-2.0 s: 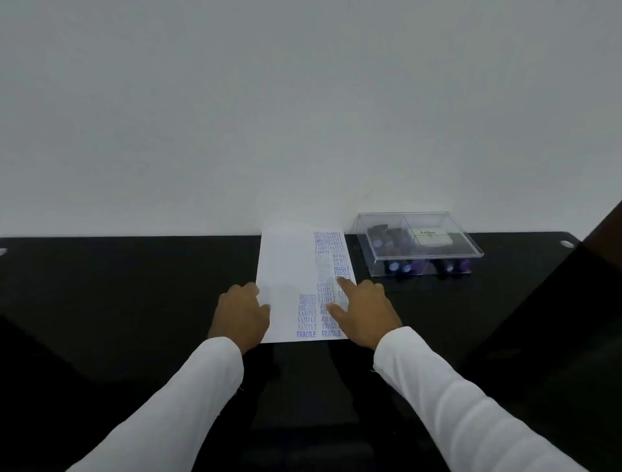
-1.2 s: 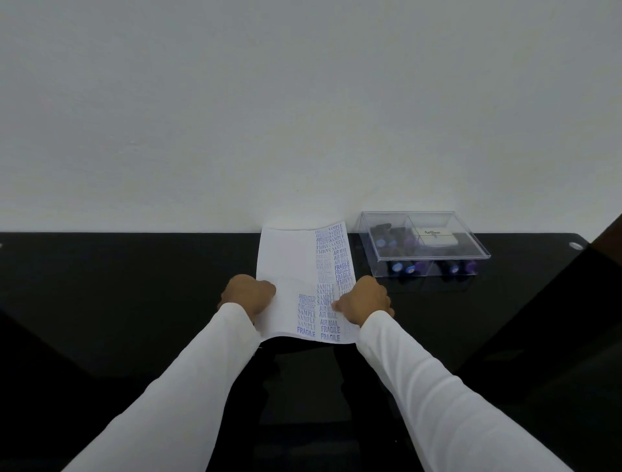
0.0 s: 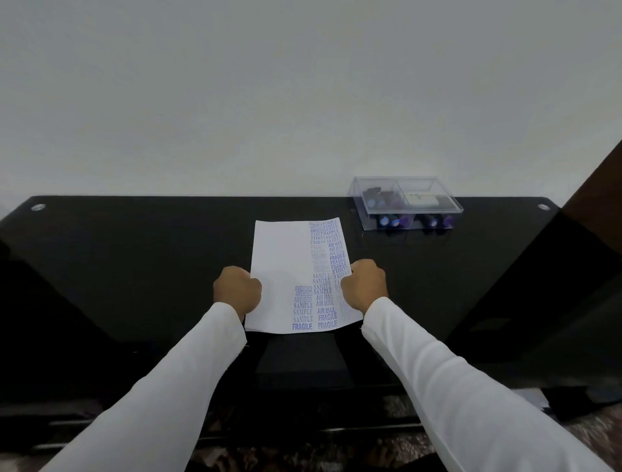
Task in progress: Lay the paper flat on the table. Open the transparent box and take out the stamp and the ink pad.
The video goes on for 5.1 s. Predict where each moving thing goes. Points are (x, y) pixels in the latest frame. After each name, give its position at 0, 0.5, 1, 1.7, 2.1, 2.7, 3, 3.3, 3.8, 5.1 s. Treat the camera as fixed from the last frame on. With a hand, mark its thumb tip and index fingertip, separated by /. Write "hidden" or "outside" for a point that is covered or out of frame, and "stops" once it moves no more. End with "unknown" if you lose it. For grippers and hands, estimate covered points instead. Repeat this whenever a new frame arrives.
white stamped paper sheets: (300, 275) (305, 293) (308, 292) (271, 282) stops
transparent compartment box: (403, 209) (403, 209) (403, 209) (403, 209) (403, 209) (403, 209) (403, 203) (402, 204) (410, 229) (435, 315)
transparent box lid: (405, 194) (405, 194) (405, 194) (405, 194) (405, 194) (405, 194) (404, 191) (404, 192) (413, 215) (447, 299)
left hand: (243, 281)/(250, 285) (241, 318)/(248, 321) (245, 313)/(247, 317) (281, 286)/(268, 270) (336, 243)/(319, 230) (393, 192)/(372, 186) (387, 191)/(368, 184) (384, 197)/(369, 186) (389, 222)/(373, 209) (418, 315)/(386, 289)
right hand: (348, 278)/(348, 284) (360, 306)/(355, 313) (358, 309)/(361, 312) (345, 285)/(358, 274) (387, 242)/(406, 233) (425, 201)/(442, 194) (426, 192)/(440, 187) (429, 197)/(436, 197) (442, 220)/(452, 211) (484, 305)/(490, 294)

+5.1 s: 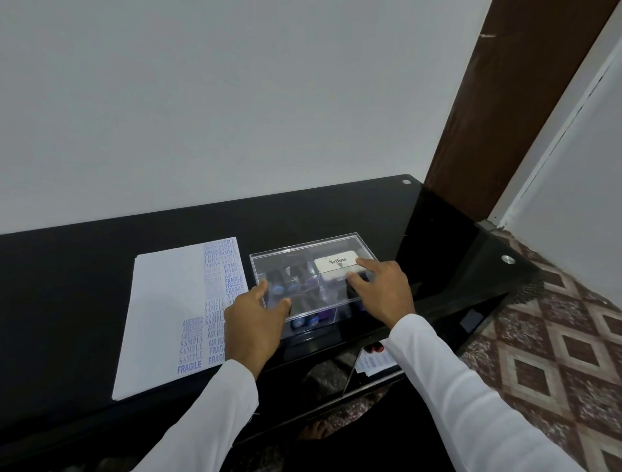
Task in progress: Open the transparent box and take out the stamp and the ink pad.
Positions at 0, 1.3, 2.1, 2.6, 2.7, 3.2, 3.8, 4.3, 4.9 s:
transparent box lid: (317, 274) (289, 270) (105, 311) (89, 309) (90, 309) (87, 307) (60, 303) stops
left hand: (288, 294)/(261, 278) (231, 269)/(222, 257) outside outside outside outside (59, 289)/(46, 275) (211, 262)/(197, 244) (306, 261)/(307, 250)
right hand: (349, 272)/(358, 261) (334, 247)/(333, 256) (132, 288)/(136, 274) (100, 289)/(100, 288) (101, 288)/(102, 286) (73, 292)/(84, 288) (121, 276)/(142, 256) (239, 256)/(250, 252) (334, 253)/(340, 254)

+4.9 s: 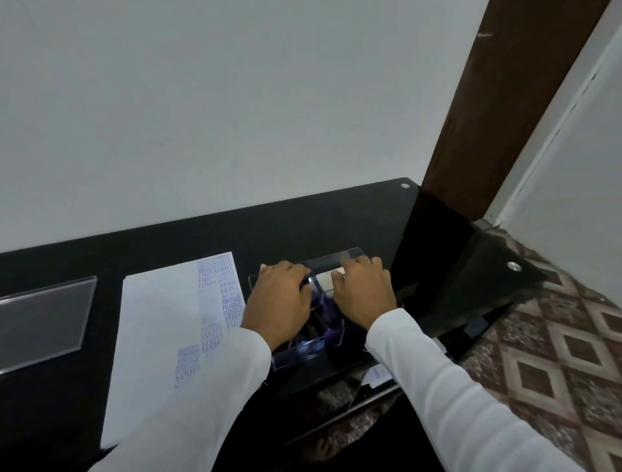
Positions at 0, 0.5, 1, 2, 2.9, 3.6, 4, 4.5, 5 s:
Artline ink pad: (330, 281) (340, 278) (339, 277) (341, 271) (333, 254) (154, 305) (37, 369) outside outside
left hand: (309, 281)/(309, 268) (336, 283)/(338, 279) (335, 285)/(327, 289) (335, 285)/(329, 272) (315, 262)/(307, 246) (115, 319)/(121, 304) outside outside outside
right hand: (337, 270)/(344, 269) (350, 267)/(355, 271) (344, 274)/(354, 269) (355, 266)/(351, 269) (361, 248)/(355, 234) (179, 298)/(183, 279) (55, 367)/(65, 335) outside outside

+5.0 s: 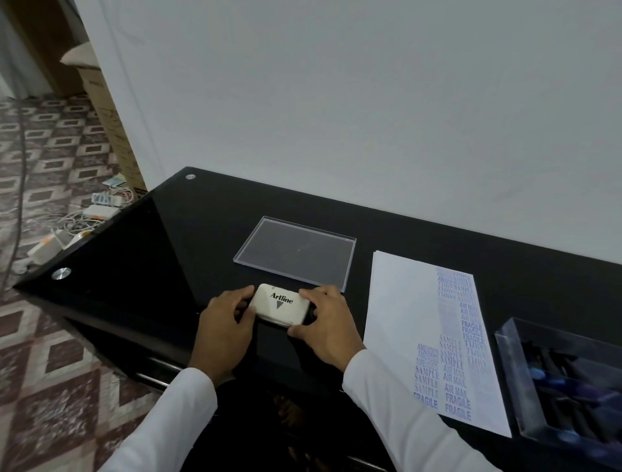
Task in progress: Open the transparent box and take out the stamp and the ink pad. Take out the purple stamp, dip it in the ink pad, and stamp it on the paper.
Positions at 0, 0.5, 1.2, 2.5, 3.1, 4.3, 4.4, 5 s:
left hand: (251, 309)/(251, 288) (256, 318)/(250, 286) (255, 322)/(247, 285) (258, 323)/(248, 279) (429, 320)/(419, 288) (541, 361)/(534, 336) stops
right hand: (287, 328)/(300, 287) (289, 325)/(303, 289) (314, 271)/(313, 293) (317, 304)/(309, 303) (473, 322)/(467, 306) (569, 366)/(566, 372) (564, 362)/(565, 370) (582, 364)/(582, 352)

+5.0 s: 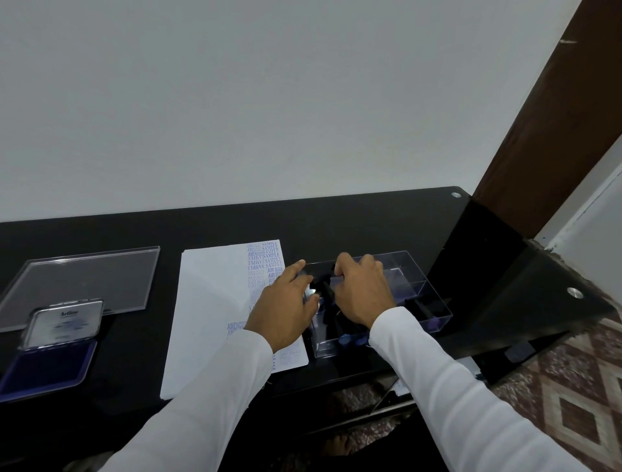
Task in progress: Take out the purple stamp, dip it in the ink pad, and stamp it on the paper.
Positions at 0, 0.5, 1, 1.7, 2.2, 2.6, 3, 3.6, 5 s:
purple-handled stamp: (338, 284) (344, 277) (281, 271) (72, 337) (14, 352) (19, 353) stops
left hand: (318, 292)/(311, 273) (317, 292)/(312, 273) (244, 292)/(236, 270) (31, 370)/(18, 347) outside (9, 396)/outside stops
right hand: (342, 281)/(341, 272) (340, 272)/(341, 263) (271, 267)/(277, 253) (63, 343)/(61, 322) (5, 356)/(2, 335) (9, 356)/(9, 336) (11, 359)/(9, 339) (8, 355)/(14, 349) (9, 361)/(11, 345)

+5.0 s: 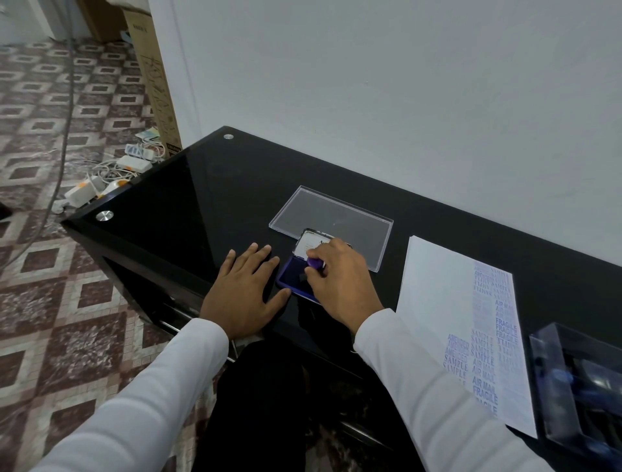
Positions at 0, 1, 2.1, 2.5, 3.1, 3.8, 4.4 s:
purple-handled stamp: (314, 266) (312, 263) (313, 265) (313, 264) (313, 263) (420, 288) (484, 315)
left hand: (290, 286)/(278, 254) (289, 286)/(277, 255) (288, 287)/(277, 255) (289, 286)/(277, 255) (290, 287)/(278, 252) (389, 303)/(379, 263) (443, 317)/(440, 287)
right hand: (309, 266)/(309, 253) (309, 261)/(309, 248) (309, 265)/(308, 254) (308, 263)/(309, 251) (310, 263)/(310, 247) (414, 287)/(419, 268) (483, 311)/(486, 293)

